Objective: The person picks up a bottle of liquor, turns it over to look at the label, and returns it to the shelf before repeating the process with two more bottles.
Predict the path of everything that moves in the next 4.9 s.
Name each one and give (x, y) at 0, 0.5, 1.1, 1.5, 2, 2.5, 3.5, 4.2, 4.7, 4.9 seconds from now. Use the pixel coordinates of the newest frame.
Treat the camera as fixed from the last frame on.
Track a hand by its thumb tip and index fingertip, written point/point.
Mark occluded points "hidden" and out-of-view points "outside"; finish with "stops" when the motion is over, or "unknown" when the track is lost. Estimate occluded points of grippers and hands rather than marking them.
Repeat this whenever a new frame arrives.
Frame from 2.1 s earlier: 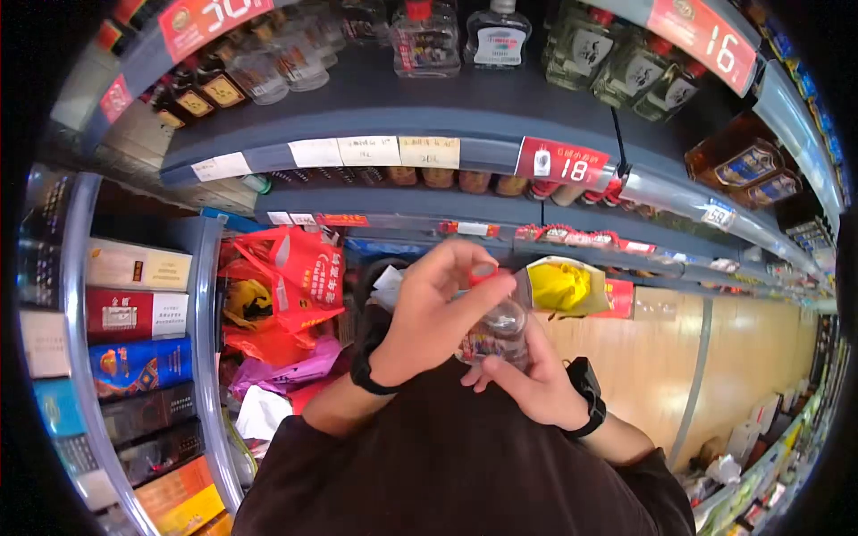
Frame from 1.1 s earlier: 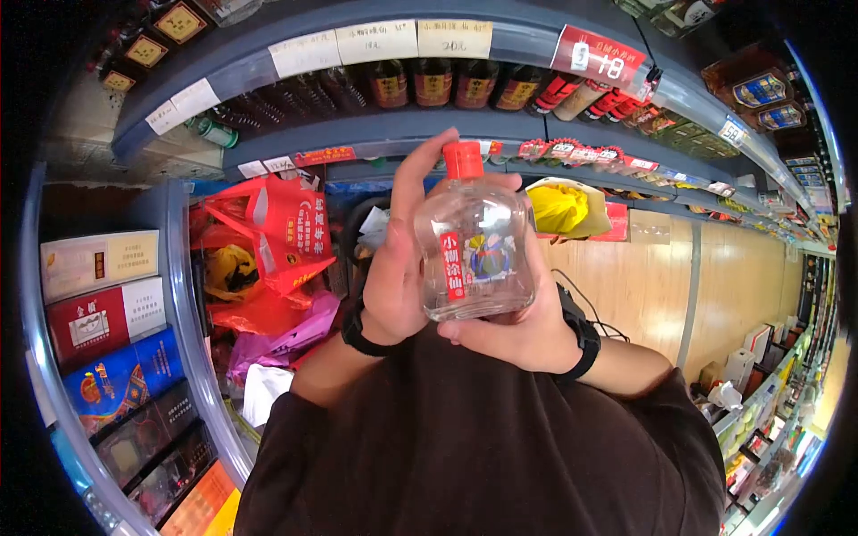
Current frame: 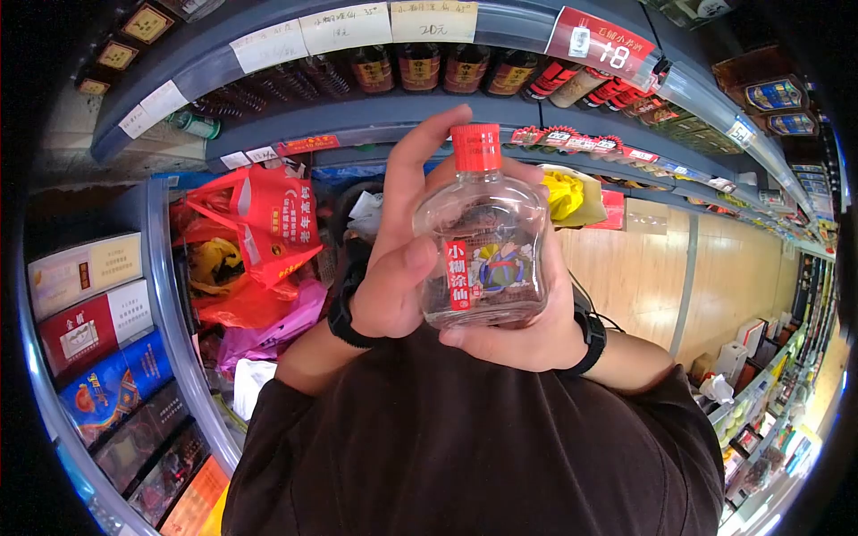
small clear liquor bottle with red cap: (480, 239) (478, 248) (474, 275) (467, 277) (472, 279) (468, 275) (418, 259) (411, 264) (411, 257) (411, 256)
left hand: (422, 244)/(448, 105) (421, 258)/(443, 113) (412, 282)/(449, 133) (409, 275)/(442, 144) (413, 275)/(447, 150) (410, 270)/(445, 148) (326, 254)/(443, 167) (317, 256)/(446, 173) (315, 245)/(442, 166) (312, 243)/(442, 165)

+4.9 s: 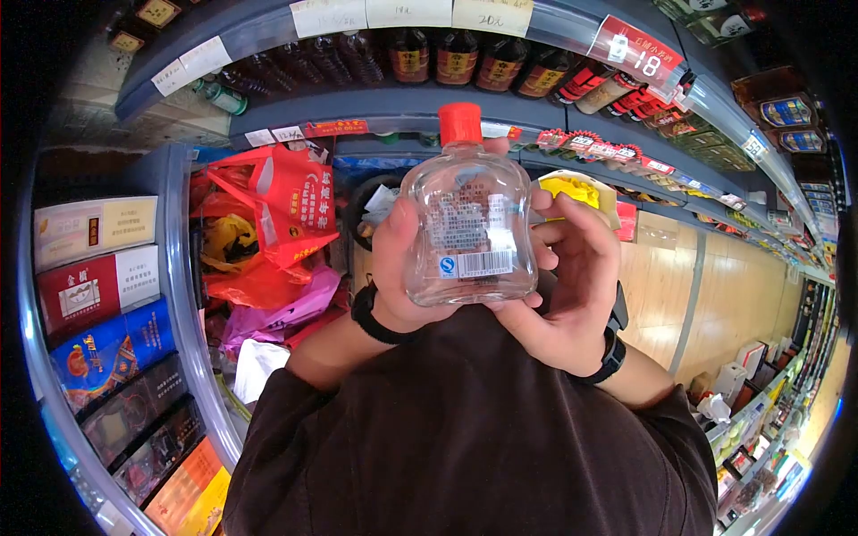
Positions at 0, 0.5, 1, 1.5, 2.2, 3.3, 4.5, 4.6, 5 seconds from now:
small clear liquor bottle with red cap: (469, 218) (458, 215) (450, 211) (449, 211) (446, 210) (465, 220) (461, 194) (467, 197) (531, 240)
left hand: (385, 184)/(500, 139) (362, 186)/(486, 139) (341, 187)/(474, 134) (339, 186)/(470, 131) (334, 188)/(464, 132) (373, 185)/(474, 152) (386, 162)/(491, 156) (383, 167)/(502, 155) (562, 292)/(549, 184)
right hand: (495, 296)/(565, 198) (493, 290)/(566, 212) (492, 284)/(550, 215) (494, 281)/(545, 215) (493, 279)/(538, 220) (497, 299)/(517, 234) (532, 277)/(559, 227) (537, 276)/(564, 225) (560, 280)/(574, 202)

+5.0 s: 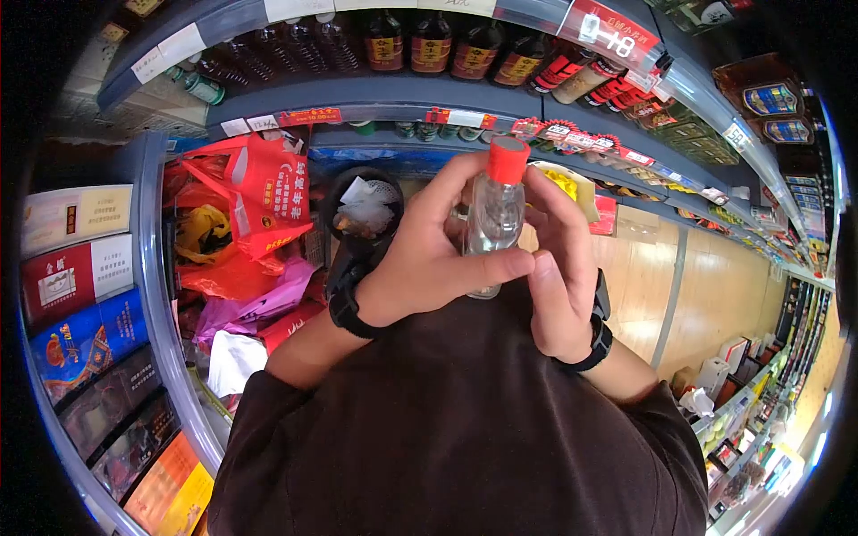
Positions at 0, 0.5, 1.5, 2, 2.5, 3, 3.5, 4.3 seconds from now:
small clear liquor bottle with red cap: (495, 218) (525, 228) (485, 142) outside stops
left hand: (524, 268)/(511, 157) (511, 229)/(512, 158) (498, 146)/(466, 76) outside outside unknown
right hand: (523, 257)/(537, 175) (585, 203)/(546, 157) (592, 194)/(549, 150) (599, 204)/(570, 161) (600, 195)/(575, 151) (595, 191)/(576, 150) (579, 203)/(572, 162) (462, 264)/(439, 192)

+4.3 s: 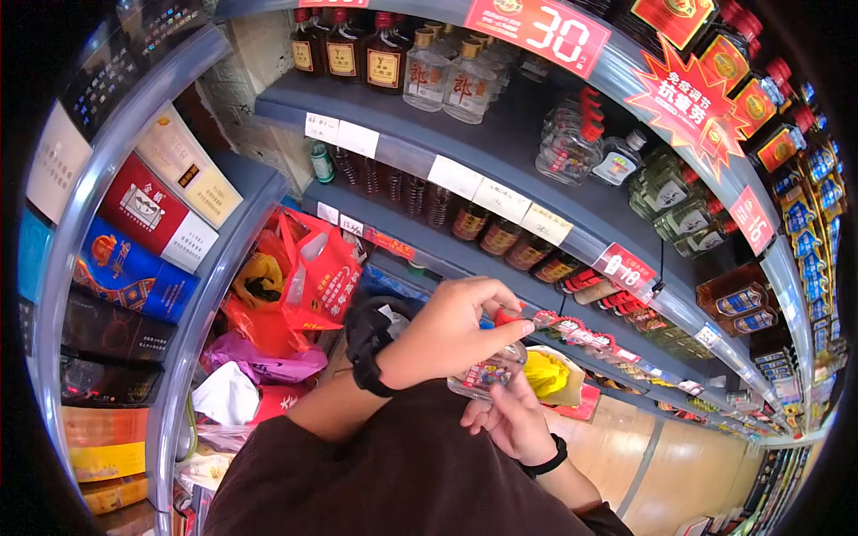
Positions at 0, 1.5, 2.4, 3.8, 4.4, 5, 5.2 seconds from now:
left hand: (526, 327)/(518, 314) (490, 313)/(519, 307) (487, 312)/(517, 307) (488, 307)/(518, 305) (493, 311)/(523, 308) stops
right hand: (497, 395)/(492, 350) (474, 413)/(496, 366) (474, 412)/(494, 370) (473, 408)/(502, 356) (476, 411)/(506, 357) (476, 411)/(504, 359) (481, 410)/(499, 368)

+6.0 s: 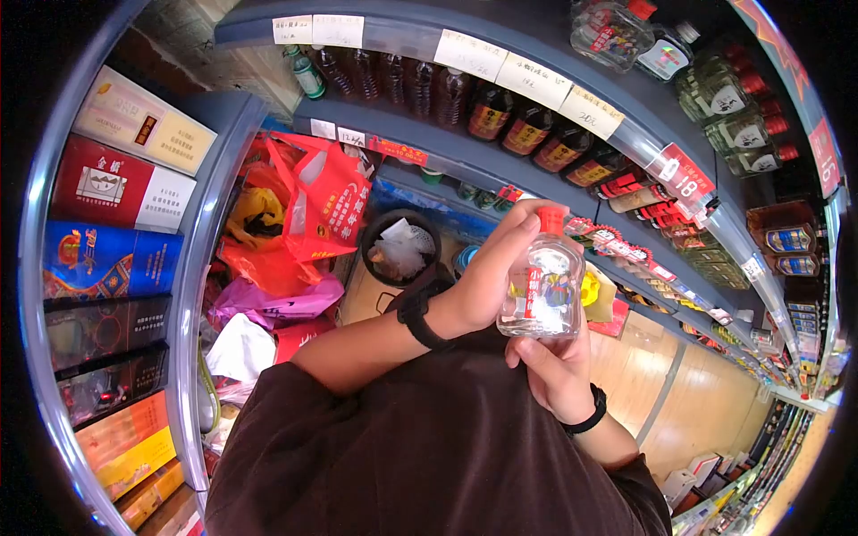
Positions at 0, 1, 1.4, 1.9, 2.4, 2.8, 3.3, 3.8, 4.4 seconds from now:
small clear liquor bottle with red cap: (543, 281) (547, 275) (542, 265) (533, 270) (539, 274) (539, 276) (539, 274) (540, 271) (538, 264)
left hand: (530, 214)/(563, 209) (534, 214)/(558, 193) (529, 211)/(547, 173) (519, 204)/(558, 183) (520, 205)/(561, 187) (517, 201)/(566, 192) (516, 201)/(566, 193) (518, 200)/(566, 193) (511, 194)/(560, 186)
right hand: (519, 341)/(544, 281) (517, 336)/(551, 270) (522, 325)/(575, 260) (525, 329)/(572, 263) (532, 333)/(580, 272) stops

